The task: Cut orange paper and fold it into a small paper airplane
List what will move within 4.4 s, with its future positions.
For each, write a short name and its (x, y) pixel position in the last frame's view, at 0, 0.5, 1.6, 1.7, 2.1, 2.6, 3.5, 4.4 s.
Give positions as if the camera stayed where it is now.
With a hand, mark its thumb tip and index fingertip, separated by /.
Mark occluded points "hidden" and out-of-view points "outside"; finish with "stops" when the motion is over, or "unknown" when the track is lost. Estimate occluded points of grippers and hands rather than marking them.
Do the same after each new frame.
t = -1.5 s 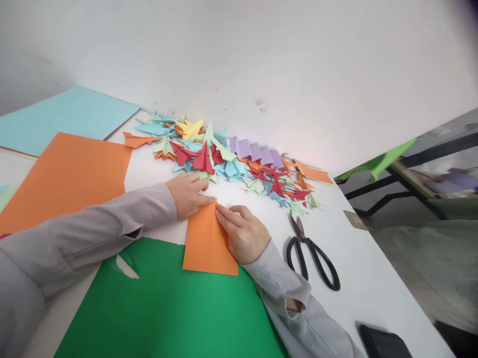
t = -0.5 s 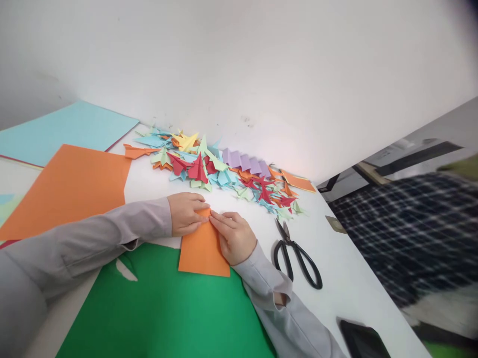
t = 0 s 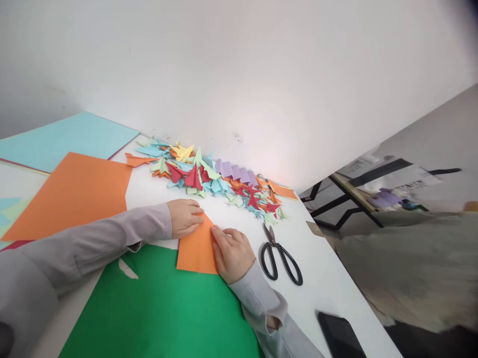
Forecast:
small folded orange paper: (199, 248) (192, 245) (197, 235) (197, 235) (196, 235) (195, 239) stops
left hand: (200, 226)/(205, 222) (206, 237)/(208, 219) (213, 239)/(206, 218) (214, 237)/(204, 214) (213, 233)/(205, 213) (201, 227)/(200, 224) (202, 228)/(200, 226) (208, 231)/(206, 217)
right hand: (217, 242)/(211, 227) (209, 244)/(204, 232) (214, 247)/(211, 222) (214, 246)/(211, 222) (213, 244)/(211, 224) (206, 234)/(207, 219) (204, 218)/(204, 209) (209, 247)/(208, 231)

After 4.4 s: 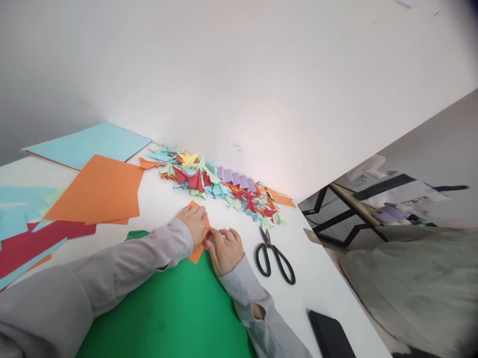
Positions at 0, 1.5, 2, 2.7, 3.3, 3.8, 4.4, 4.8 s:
left hand: (209, 228)/(207, 216) (193, 208)/(194, 199) (199, 214)/(206, 205) (201, 217)/(206, 219) (202, 221)/(205, 224) stops
right hand: (208, 240)/(208, 228) (211, 221)/(206, 216) (211, 224)/(203, 216) (212, 222)/(208, 212) stops

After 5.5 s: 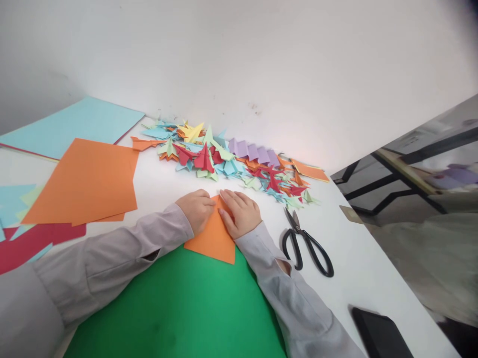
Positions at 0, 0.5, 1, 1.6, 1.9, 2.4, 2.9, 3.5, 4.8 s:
left hand: (210, 210)/(212, 212) (208, 211)/(211, 212) (208, 212)/(211, 212) (211, 214)/(212, 211) (210, 214)/(214, 208) (210, 212)/(211, 209) (208, 212)/(210, 209) (209, 212)/(210, 208) (197, 211)/(197, 213)

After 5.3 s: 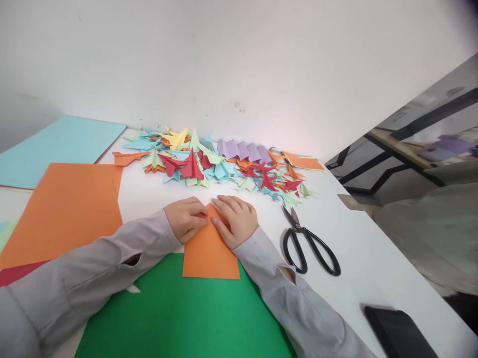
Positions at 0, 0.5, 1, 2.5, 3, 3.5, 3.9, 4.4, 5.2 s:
small folded orange paper: (211, 247) (211, 248) (211, 249) (209, 245) (206, 243) (203, 242) (205, 240) (212, 255) (217, 264)
left hand: (200, 222)/(208, 228) (204, 220)/(209, 221) (203, 220)/(210, 216) (201, 213)/(205, 211) (198, 212)/(200, 213) (179, 228)/(185, 229) (201, 220)/(196, 209) (216, 220)/(211, 221) (213, 224)/(210, 233)
right hand: (213, 218)/(213, 200) (215, 220)/(213, 207) (217, 220)/(212, 207) (212, 217)/(209, 202) (209, 216)/(205, 202) (208, 216)/(205, 202) (207, 217)/(208, 197) (210, 218)/(217, 217) (224, 212)/(230, 219)

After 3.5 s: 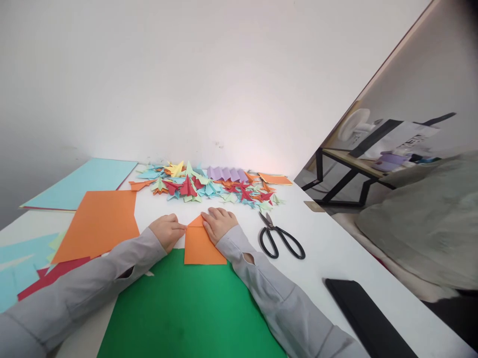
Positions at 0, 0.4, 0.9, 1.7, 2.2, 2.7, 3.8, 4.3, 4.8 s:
small folded orange paper: (202, 243) (203, 243) (207, 248) (211, 251) (211, 255) (208, 238) (208, 248) stops
left hand: (183, 231)/(187, 234) (199, 226)/(195, 219) (209, 221)/(206, 223) (207, 223)/(205, 230) (207, 223)/(207, 229) (204, 214)/(201, 220) (206, 215)/(206, 219) stops
right hand: (204, 222)/(201, 213) (203, 224)/(204, 209) (205, 220)/(210, 221) (213, 214)/(219, 220) (209, 217)/(216, 224) (209, 217)/(207, 221) (205, 222)/(206, 229) stops

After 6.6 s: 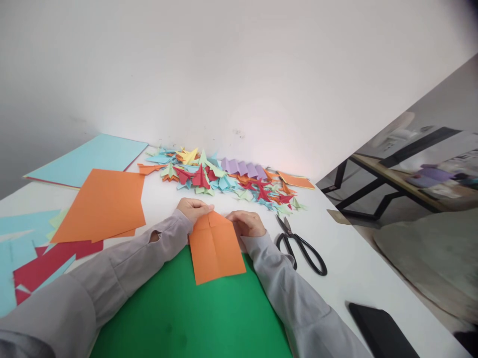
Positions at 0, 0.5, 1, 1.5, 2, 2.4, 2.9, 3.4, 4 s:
small folded orange paper: (215, 248) (215, 249) (210, 259) (211, 258) (210, 260) (216, 255) (222, 250) (215, 247) (215, 234)
left hand: (217, 208)/(210, 211) (222, 220)/(217, 222) (221, 228)/(217, 232) (223, 226)/(218, 229) (219, 220)/(218, 224) (216, 218)/(215, 224) (218, 214)/(215, 219) (222, 218)/(217, 220) (208, 202)/(208, 201)
right hand: (231, 214)/(228, 222) (222, 217)/(222, 218) (219, 219)/(220, 219) (219, 217)/(221, 219) (218, 217)/(221, 219) (223, 213)/(227, 218) (233, 210)/(238, 217) (222, 212)/(223, 221) (224, 210)/(230, 226)

